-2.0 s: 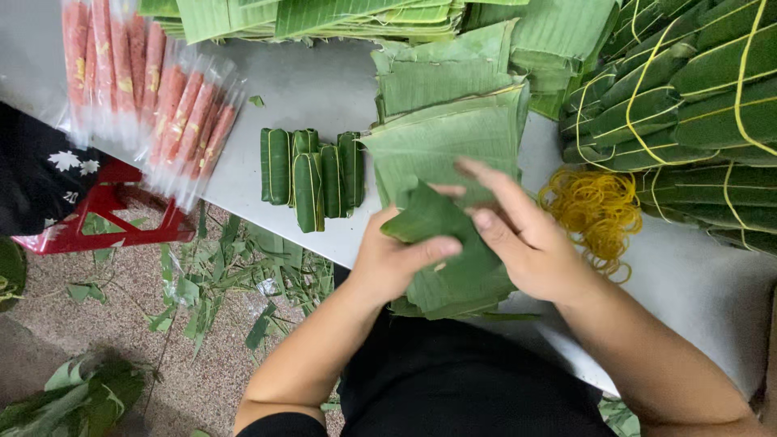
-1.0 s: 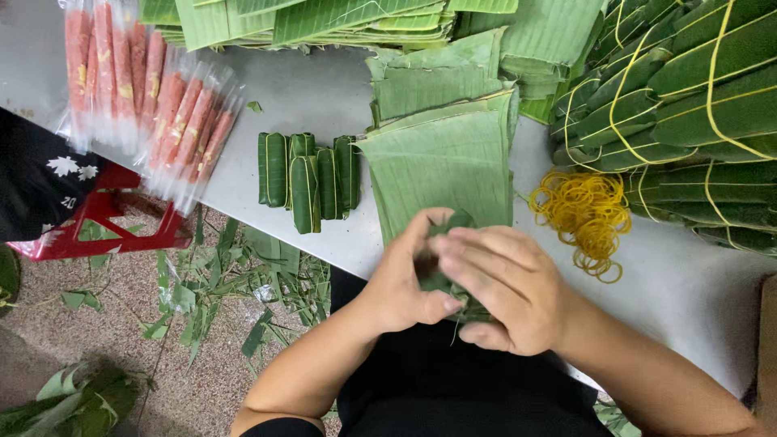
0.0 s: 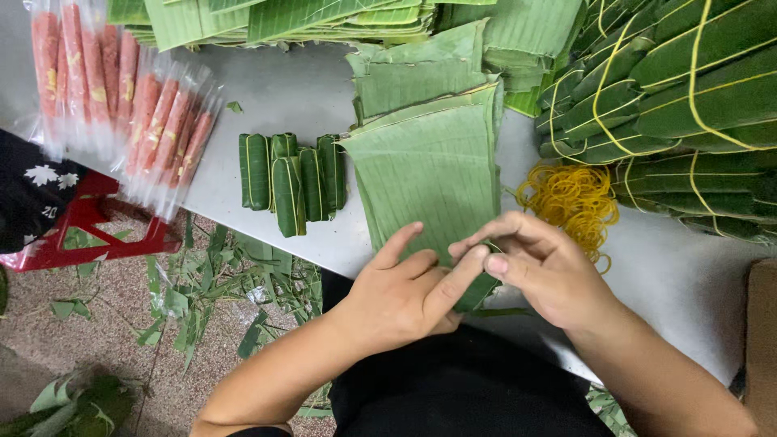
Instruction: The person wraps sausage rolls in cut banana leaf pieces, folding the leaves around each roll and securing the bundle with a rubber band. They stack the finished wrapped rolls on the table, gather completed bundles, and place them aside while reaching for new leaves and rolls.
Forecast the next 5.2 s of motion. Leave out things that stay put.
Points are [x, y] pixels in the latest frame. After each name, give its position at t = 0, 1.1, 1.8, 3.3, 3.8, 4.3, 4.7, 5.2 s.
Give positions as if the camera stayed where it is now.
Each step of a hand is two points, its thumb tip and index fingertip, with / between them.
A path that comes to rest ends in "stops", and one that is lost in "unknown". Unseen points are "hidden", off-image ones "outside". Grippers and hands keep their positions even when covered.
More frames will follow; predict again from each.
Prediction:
banana leaf roll with a tan patch: [478, 286] [443, 291] [427, 256] [210, 180] [224, 157] [221, 176] stops
large banana leaf piece: hidden hidden hidden hidden hidden [535, 22] [446, 113] [513, 17]
left hand: [455, 315]/[481, 250] [429, 369]/[462, 225] [411, 303]/[433, 190] [250, 220]/[188, 151] [265, 161]/[216, 131] [395, 221]/[450, 133] [336, 158]/[359, 119] [30, 230]/outside
right hand: [492, 261]/[481, 248] [486, 264]/[487, 261] [446, 330]/[459, 298] [405, 26]/[412, 12] unknown

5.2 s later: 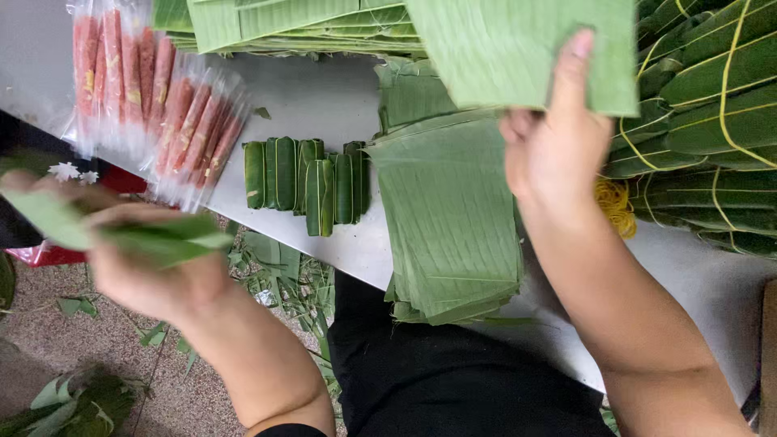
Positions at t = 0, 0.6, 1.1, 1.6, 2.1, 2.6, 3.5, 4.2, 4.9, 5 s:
large banana leaf piece: [528, 42] [316, 106] [543, 29] [449, 30] stops
torn banana leaf strip: hidden hidden hidden [440, 253] [453, 336] [458, 195] [448, 209] [445, 191] [449, 172] [451, 167]
left hand: [84, 218]/[38, 187] [293, 154]/[320, 114] [105, 173]/[82, 135] [416, 194]/[447, 188] [488, 307]/[493, 293] [206, 142]/[192, 126] [414, 240]/[417, 260] [447, 232]/[445, 216] [446, 206]/[433, 189] [445, 194]/[436, 173]
right hand: [585, 46]/[558, 43] [479, 151]/[474, 136] [541, 19]/[522, 36] [460, 172]/[446, 157] [471, 278]/[503, 267] [472, 254]/[452, 233] [492, 248]/[497, 267] [474, 232]/[467, 218] [464, 206]/[462, 185] [464, 202]/[458, 179]

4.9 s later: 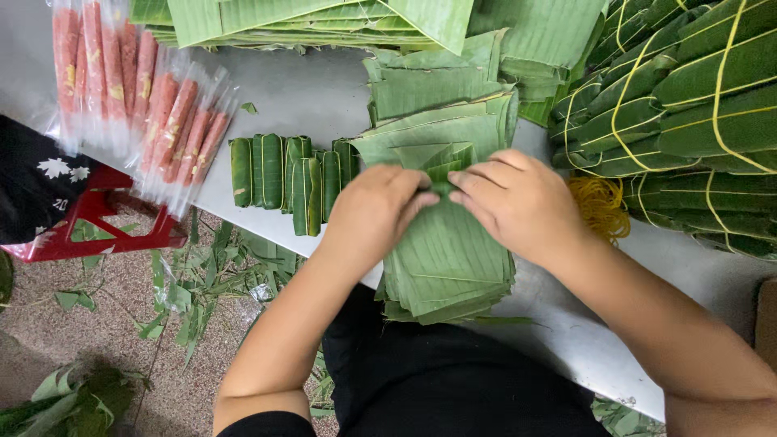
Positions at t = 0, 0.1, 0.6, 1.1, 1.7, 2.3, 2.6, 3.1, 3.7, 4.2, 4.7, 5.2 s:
torn banana leaf strip: [439, 168] [440, 162] [435, 204] [440, 198] hidden hidden hidden hidden hidden hidden hidden hidden
banana leaf wrapper: [447, 255] [447, 255] [459, 253] [442, 219] [436, 179] [411, 182] [430, 224] [453, 257] [466, 268] [476, 277] [487, 309] [465, 279]
left hand: [435, 203]/[423, 185] [434, 190]/[424, 169] [430, 260]/[440, 235] [440, 241]/[435, 211] [428, 200]/[425, 169] [428, 208]/[420, 161] [435, 245]/[439, 222] [451, 309]/[437, 202] [450, 282]/[484, 253] [461, 330]/[482, 243] [481, 357]/[484, 268] [466, 331]/[450, 217]
right hand: [453, 203]/[452, 181] [454, 199]/[447, 175] [468, 269]/[454, 213] [458, 237]/[455, 206] [452, 195]/[451, 165] [454, 194]/[442, 147] [459, 292]/[439, 231] [466, 308]/[453, 227] [457, 308]/[456, 282] [494, 250]/[479, 226] [523, 278]/[508, 258] [581, 205]/[588, 203]

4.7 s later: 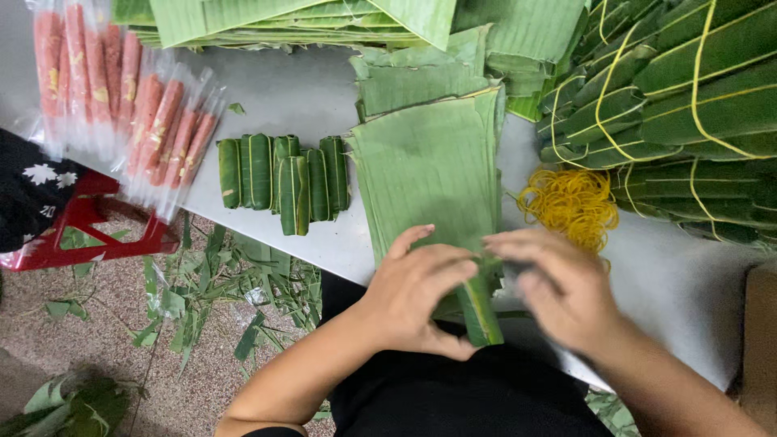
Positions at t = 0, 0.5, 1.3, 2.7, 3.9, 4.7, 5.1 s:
large banana leaf piece: [419, 17] [419, 17] [419, 17] [419, 17] [495, 137] [415, 284] [428, 302]
banana leaf wrapper: [478, 301] [456, 272] [414, 228] [425, 314] [232, 169] stops
yellow rubber band: hidden hidden [414, 240] [417, 307] hidden hidden hidden
left hand: [475, 350]/[475, 261] [458, 325]/[439, 211] [434, 275]/[387, 172] [390, 357]/[430, 262] [422, 284]/[405, 280] [391, 242]/[417, 246] [428, 289]/[432, 275]
right hand: [513, 270]/[499, 250] [570, 197]/[577, 195] [456, 302]/[460, 296] [468, 262]/[448, 260] [471, 183]/[460, 162] [454, 261]/[440, 227] [448, 275]/[456, 233]

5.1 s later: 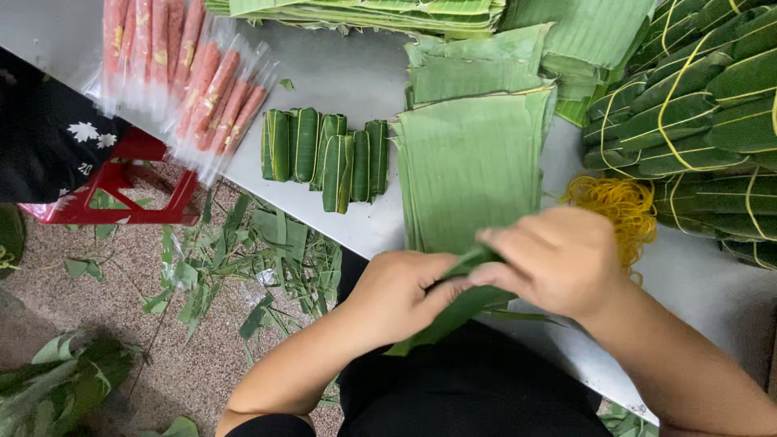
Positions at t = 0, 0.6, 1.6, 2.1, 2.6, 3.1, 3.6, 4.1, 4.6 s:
large banana leaf piece: [455, 301] [485, 173] [467, 197] [465, 187] [461, 184] [460, 153] [460, 210] [457, 211] [477, 199]
banana leaf wrapper: [469, 182] [469, 182] [469, 182] [469, 182] [469, 182] [469, 182] [487, 248] [491, 253] [473, 219]
left hand: [457, 288]/[460, 275] [235, 111]/[226, 86] [433, 235]/[424, 244] [459, 263]/[463, 232] [457, 234]/[450, 213] [453, 193]/[461, 168] [465, 277]/[467, 241] [457, 279]/[461, 240] [460, 217]/[459, 198]
right hand: [480, 276]/[493, 235] [502, 232]/[478, 209] [506, 243]/[516, 253] [490, 266]/[487, 232] [483, 235]/[481, 213] [483, 198]/[466, 173] [483, 274]/[474, 224] [496, 290]/[477, 225] [478, 250]/[474, 218]

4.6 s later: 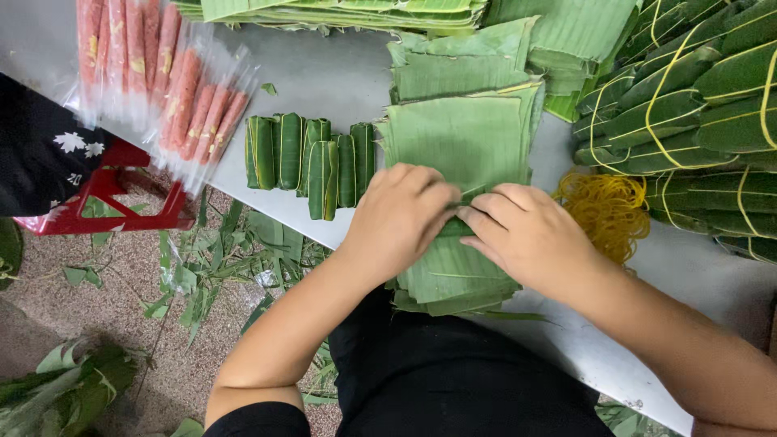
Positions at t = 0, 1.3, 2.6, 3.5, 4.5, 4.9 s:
banana leaf wrapper: [456, 223] [462, 228] hidden [506, 311] [497, 295] [476, 253]
left hand: [450, 215]/[448, 197] [473, 252]/[468, 201] [458, 293]/[493, 246] [477, 337]/[511, 260] [475, 351]/[493, 228] [469, 301]/[459, 200]
right hand: [470, 248]/[465, 216] [492, 213]/[482, 170] [465, 294]/[467, 280] [515, 264]/[503, 254] [520, 262]/[520, 249] [497, 308]/[494, 301]

